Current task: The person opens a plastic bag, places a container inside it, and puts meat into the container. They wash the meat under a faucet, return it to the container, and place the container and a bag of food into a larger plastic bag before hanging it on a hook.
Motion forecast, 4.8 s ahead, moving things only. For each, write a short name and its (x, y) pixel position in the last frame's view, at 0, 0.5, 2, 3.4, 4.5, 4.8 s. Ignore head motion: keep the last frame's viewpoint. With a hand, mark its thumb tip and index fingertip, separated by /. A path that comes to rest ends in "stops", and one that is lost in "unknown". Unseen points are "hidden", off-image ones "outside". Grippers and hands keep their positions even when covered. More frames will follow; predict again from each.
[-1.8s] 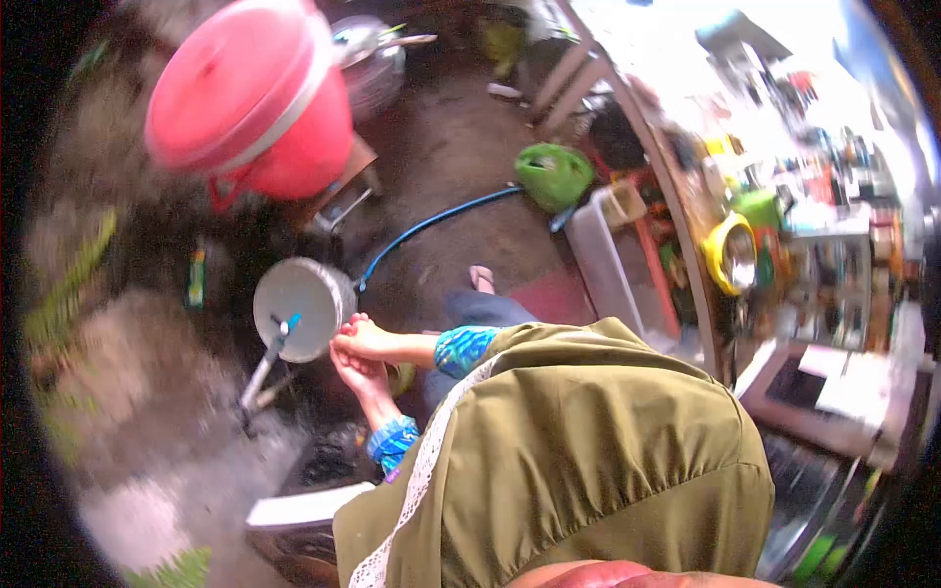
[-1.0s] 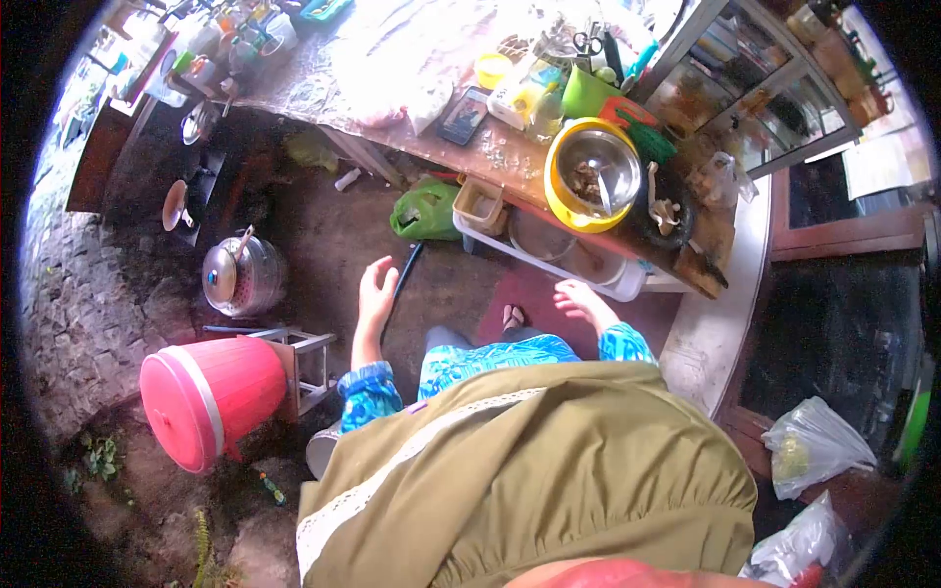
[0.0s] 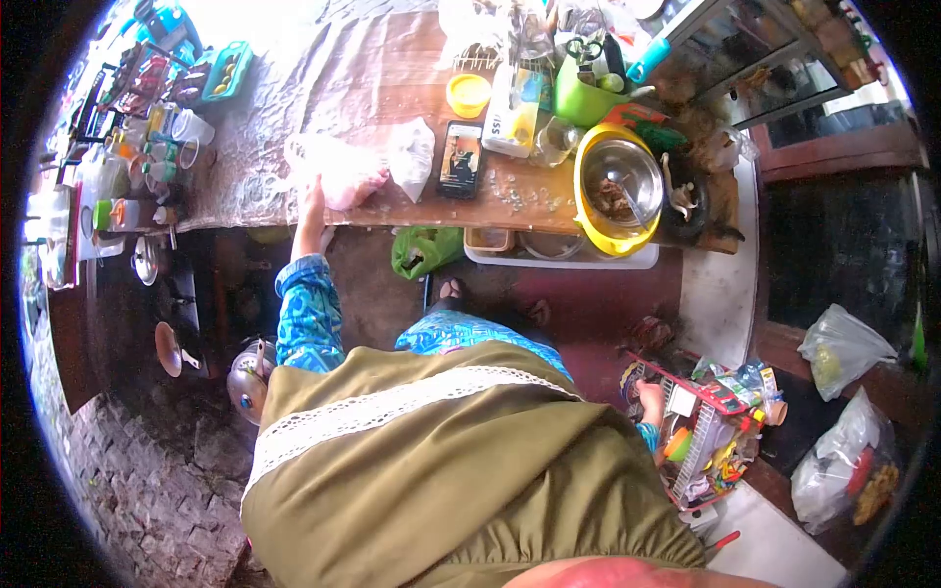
translucent plastic bag: (340, 169) (367, 221) (648, 370) (722, 378) (663, 367) (645, 366)
left hand: (320, 169)/(322, 173) (352, 209)/(360, 209) (672, 378)/(715, 367) (740, 369)/(746, 362) (681, 363)/(679, 367) (669, 368)/(663, 372)
right hand: (642, 370)/(640, 374) (587, 294)/(589, 300) (675, 381)/(682, 356) (755, 393)/(750, 392) (674, 406)/(674, 404) (632, 453)/(628, 452)

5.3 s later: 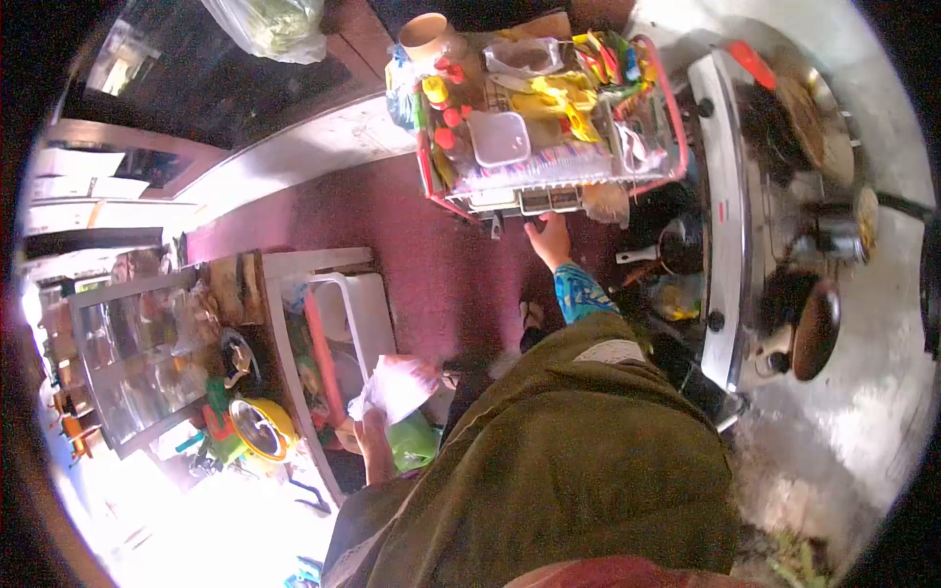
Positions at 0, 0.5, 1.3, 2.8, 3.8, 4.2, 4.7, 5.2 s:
translucent plastic bag: (394, 388) (418, 407) (402, 447) (376, 582) (330, 587) (330, 585) outside outside
square pale yellow container: (494, 201) (490, 209) (482, 226) (329, 545) (318, 552) stops
left hand: (370, 409)/(376, 407) (401, 436)/(403, 431) (393, 470)/(391, 464) outside outside/(322, 587) outside/(320, 585) outside outside
right hand: (528, 220)/(543, 215) (469, 189)/(484, 182) (468, 228)/(499, 203) (315, 531)/(329, 534) outside outside outside outside

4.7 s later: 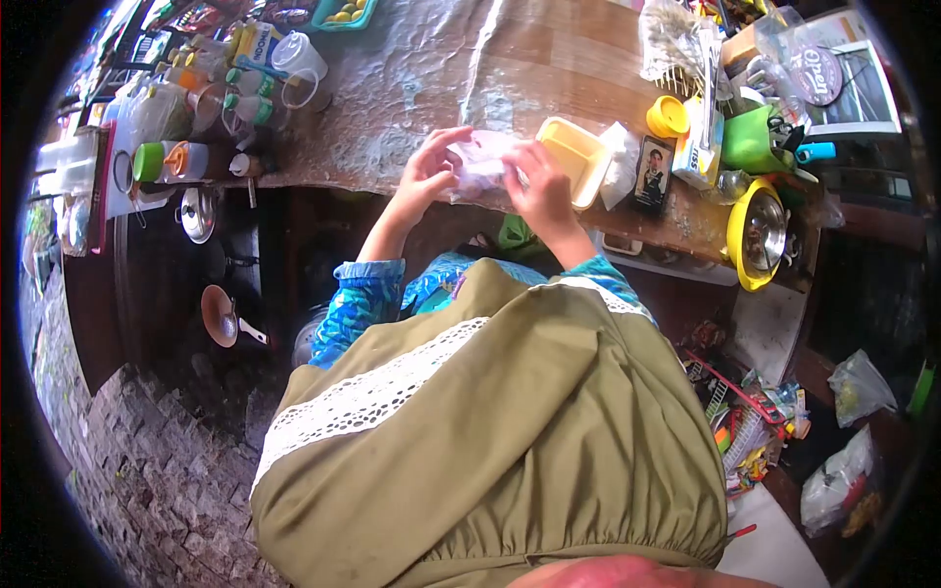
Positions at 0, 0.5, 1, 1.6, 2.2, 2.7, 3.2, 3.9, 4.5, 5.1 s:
translucent plastic bag: (482, 163) (457, 164) (470, 164) (475, 160) (479, 157) (533, 159) (475, 138) (518, 146) (544, 156) (560, 146)
raw pink meat: hidden hidden hidden hidden hidden (570, 170) (597, 166) hidden hidden hidden
left hand: (455, 177)/(471, 130) (414, 139)/(400, 110) (426, 141)/(445, 144) (439, 154)/(445, 150) (442, 141)/(467, 137) (475, 134)/(511, 135) (404, 118)/(427, 104) (464, 123)/(484, 110) (492, 125)/(519, 121) (520, 117)/(545, 119)
right hand: (511, 171)/(510, 161) (491, 197)/(489, 197) (470, 164)/(471, 164) (459, 171)/(469, 151) (472, 161)/(472, 157) (566, 146)/(562, 155) (609, 161)/(591, 143) (546, 156)/(545, 142) (559, 172)/(562, 159) (561, 142)/(561, 129)

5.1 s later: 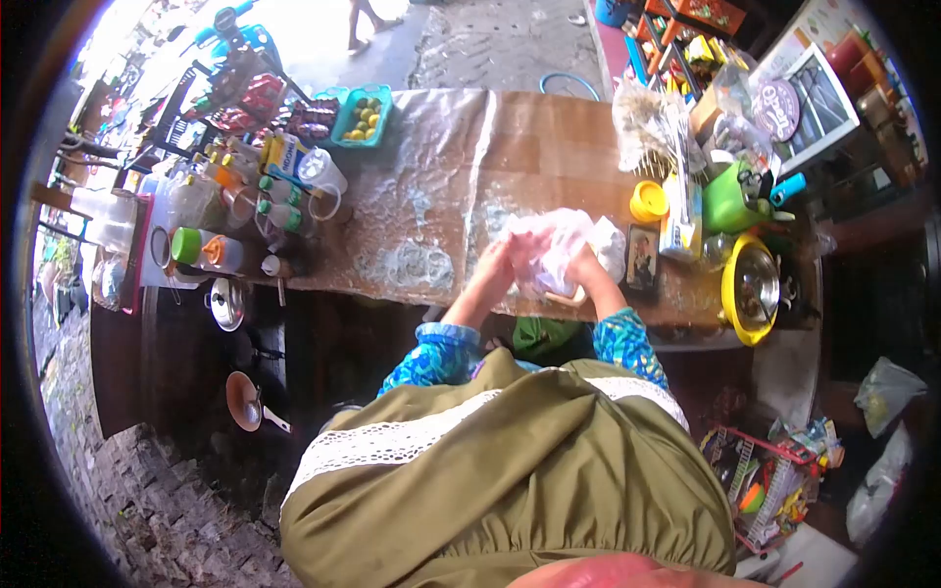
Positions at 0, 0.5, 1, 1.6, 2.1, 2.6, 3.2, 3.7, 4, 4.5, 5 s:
translucent plastic bag: (547, 250) (524, 244) (526, 260) (511, 266) (505, 266) (503, 265) (515, 255) (507, 259) (532, 231) (551, 235) (490, 249)
raw pink meat: hidden (579, 239) (586, 251) (553, 260) (543, 268) (556, 274) (561, 272) (566, 270) stops
left hand: (509, 230)/(531, 229) (464, 226)/(500, 220) (472, 224)/(497, 229) (477, 237)/(501, 235) (474, 240)/(496, 237) (471, 236)/(494, 233) (475, 220)/(502, 219) (472, 219)/(498, 218) (494, 195)/(515, 195) (510, 186)/(539, 188) (445, 213)/(470, 208)
right hand: (549, 246)/(548, 234) (574, 246)/(570, 233) (575, 249)/(575, 239) (545, 261)/(556, 249) (540, 268)/(543, 263) (549, 258)/(548, 252) (540, 262)/(536, 258) (508, 261)/(518, 251) (533, 238)/(542, 227) (544, 244)/(552, 224) (581, 241)/(561, 237)

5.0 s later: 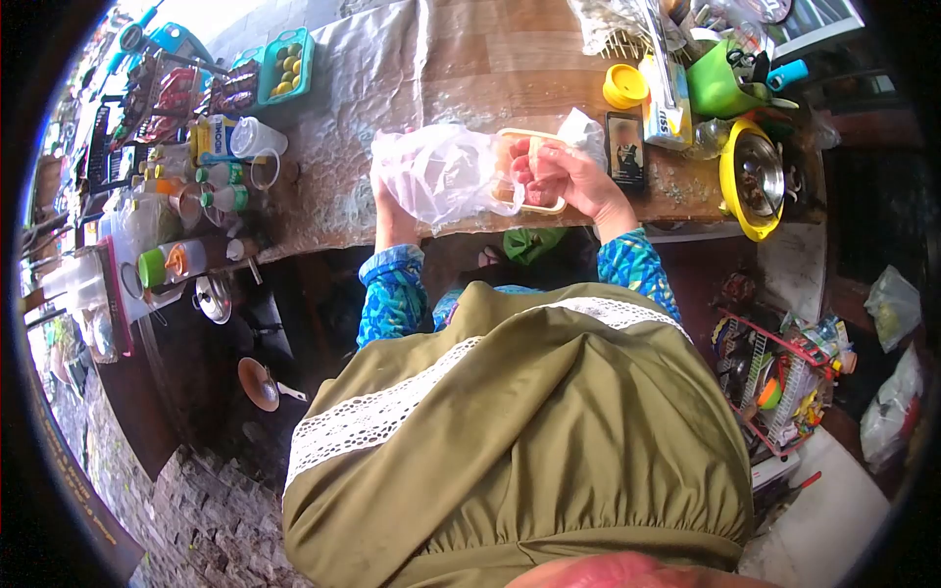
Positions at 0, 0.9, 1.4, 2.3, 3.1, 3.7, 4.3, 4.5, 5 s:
translucent plastic bag: (443, 172) (423, 191) (446, 211) (550, 312) (541, 217) (532, 238) hidden hidden hidden
square pale yellow container: (531, 172) (531, 172) (531, 172) (531, 172) (531, 172) (531, 172) (525, 167) (516, 183) (575, 434)
raw pink meat: (535, 173) (523, 170) (523, 170) (523, 170) (523, 170) (523, 170) (524, 175) (511, 191) (579, 437)
green plastic bag: (534, 244) (534, 244) (534, 244) (534, 244) (532, 231) (536, 221) stops
left hand: (379, 146)/(408, 132) (354, 181)/(379, 161) (381, 226)/(397, 188) (552, 333)/(538, 325) (530, 268)/(521, 263) (557, 336)/(551, 331) (581, 373)/(571, 366) (603, 419)/(594, 414) (631, 486)/(626, 478)
right hand: (546, 144)/(521, 143) (538, 158)/(539, 144) (487, 220)/(496, 184) (569, 311)/(559, 305) (542, 225)/(544, 221) (539, 243)/(536, 230) (542, 187)/(551, 203) (544, 201)/(556, 203) (592, 433)/(594, 422)

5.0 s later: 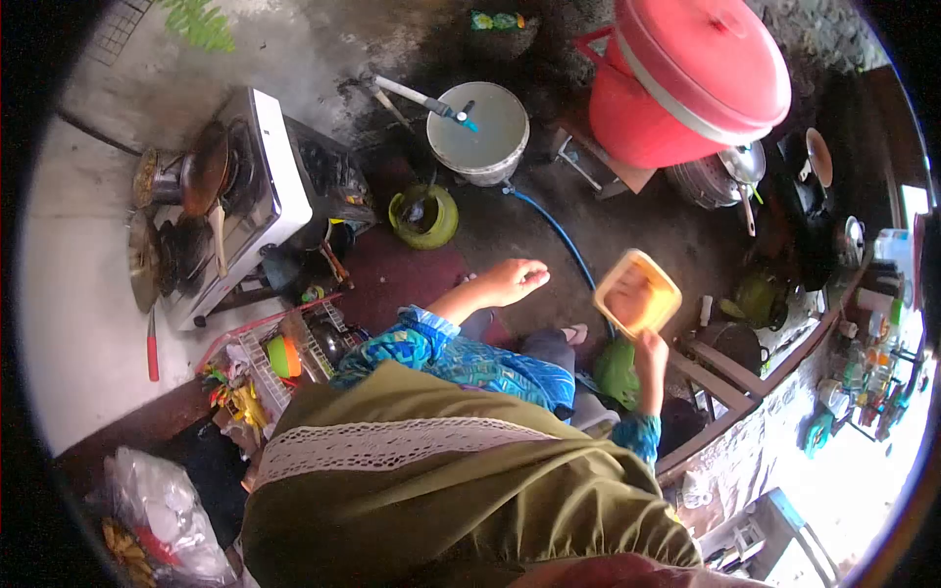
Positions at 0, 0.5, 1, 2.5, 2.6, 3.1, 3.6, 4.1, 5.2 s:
square pale yellow container: (637, 295) (456, 180) (428, 199) (412, 196) (412, 196) (428, 200) (430, 200) (423, 200) (416, 204)
raw pink meat: (631, 294) (449, 181) (422, 198) (406, 197) (405, 198) (408, 200) (414, 203) (421, 206) (411, 210)
white pipe faucet with blue tap: (435, 106) (435, 106) (426, 99) (389, 149) (389, 150) (400, 150) stops
left hand: (545, 276)/(543, 269) (439, 185)/(435, 194) (414, 211)/(415, 216) (408, 206)/(410, 206) (408, 206)/(410, 205) (419, 215)/(420, 215) (419, 215)/(419, 214) (412, 211)/(414, 211) (410, 214)/(411, 213)
right hand: (643, 330)/(640, 338) (493, 180)/(495, 176) (376, 86)/(378, 72) (388, 176)/(389, 160) (388, 177)/(391, 158) (408, 199)/(406, 194) (413, 208)/(406, 199) (420, 217)/(410, 211) (411, 208)/(404, 200)

